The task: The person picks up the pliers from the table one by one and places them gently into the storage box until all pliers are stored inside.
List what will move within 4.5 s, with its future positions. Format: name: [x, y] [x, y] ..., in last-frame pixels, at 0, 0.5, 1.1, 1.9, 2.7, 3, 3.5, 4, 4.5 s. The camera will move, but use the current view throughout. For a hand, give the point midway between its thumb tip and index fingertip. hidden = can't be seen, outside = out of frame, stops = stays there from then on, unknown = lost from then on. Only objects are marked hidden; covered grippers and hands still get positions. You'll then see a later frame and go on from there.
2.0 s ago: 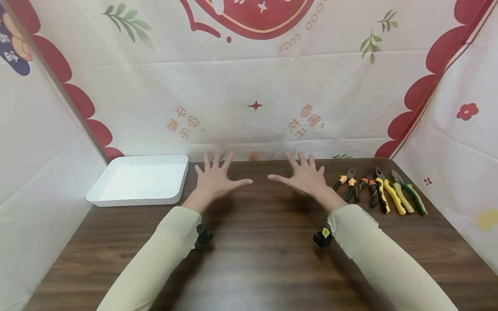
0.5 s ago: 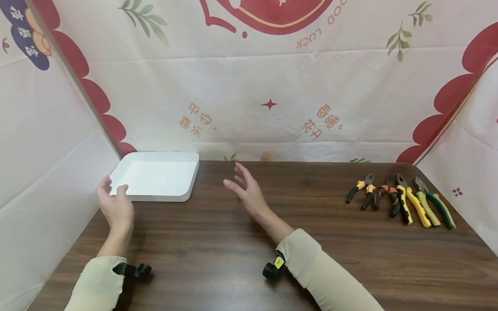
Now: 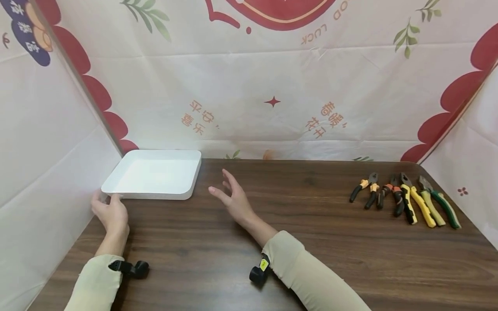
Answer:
white plastic tray: [153, 175] [153, 175] [154, 175] [162, 178] [171, 179] [174, 180] [183, 180] [192, 180] [201, 179]
left hand: [113, 193] [110, 190] [112, 190] [125, 192] [136, 190] [140, 191] [150, 192] [160, 192] [170, 190]
right hand: [224, 177] [207, 179] [207, 179] [203, 185] [211, 186] [216, 186] [225, 187] [235, 187] [243, 187]

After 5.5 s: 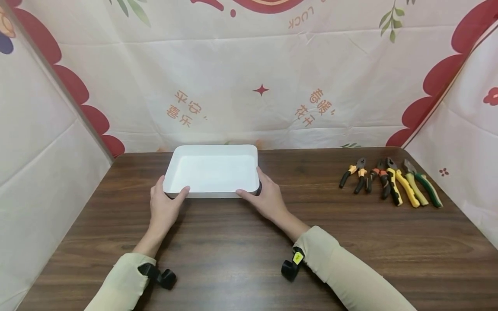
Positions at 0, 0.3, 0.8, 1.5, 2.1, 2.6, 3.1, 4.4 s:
white plastic tray: [212, 171] [222, 171] [232, 171] [252, 168] [266, 168] stops
left hand: [183, 181] [193, 180] [205, 180] [227, 179] [242, 178] stops
right hand: [256, 177] [265, 177] [276, 176] [297, 175] [311, 174] [314, 172] [334, 160] [357, 174]

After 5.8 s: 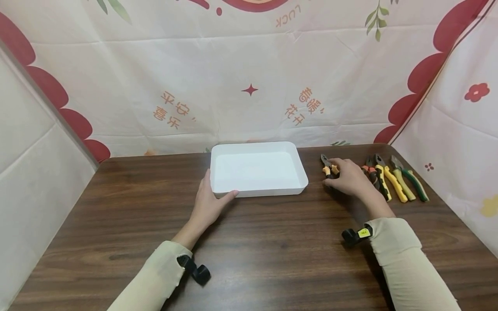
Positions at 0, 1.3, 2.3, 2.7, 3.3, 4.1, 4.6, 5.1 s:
black and light-orange combination pliers: [331, 170] [328, 172] [327, 169] [326, 164] [319, 150] [290, 143] [281, 148] [274, 158]
right hand: [335, 170] [333, 174] [333, 172] [332, 166] [326, 153] [298, 144] [289, 149] [281, 159]

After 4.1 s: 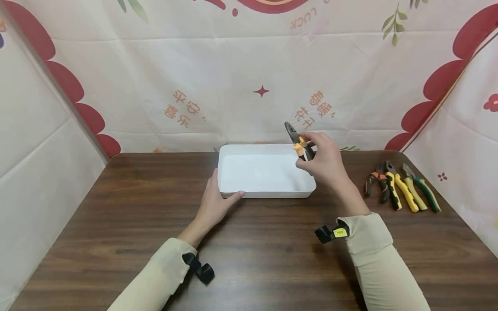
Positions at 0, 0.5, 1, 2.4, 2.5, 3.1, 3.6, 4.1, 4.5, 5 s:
black and light-orange combination pliers: [300, 146] [291, 150] [283, 160] [281, 176] [281, 177] [280, 180] [280, 181] stops
right hand: [308, 148] [298, 152] [290, 162] [285, 179] [285, 179] [284, 182] stops

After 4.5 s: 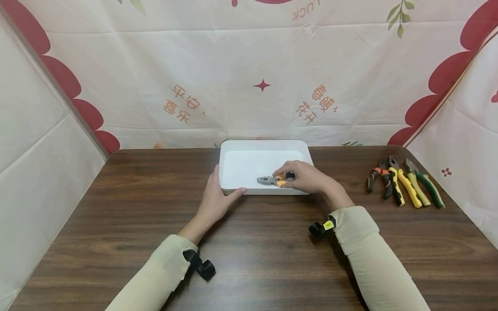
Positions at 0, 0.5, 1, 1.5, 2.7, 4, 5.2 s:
black and red-orange needle-nose pliers: [381, 173] [381, 173] [381, 173] [381, 173] [381, 173] [379, 173] [369, 173]
right hand: [285, 181] [285, 181] [295, 170] [325, 162] [385, 163] [384, 173] [374, 175]

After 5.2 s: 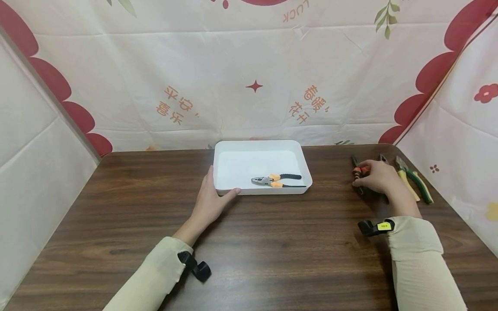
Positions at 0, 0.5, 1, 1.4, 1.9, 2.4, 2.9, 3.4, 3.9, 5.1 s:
black and red-orange needle-nose pliers: [360, 171] [360, 171] [358, 170] [357, 169] [353, 163] [341, 150] [315, 132] [301, 134] [292, 137] [277, 155]
right hand: [366, 173] [364, 173] [361, 173] [360, 171] [357, 165] [346, 152] [322, 136] [309, 138] [299, 141] [284, 157]

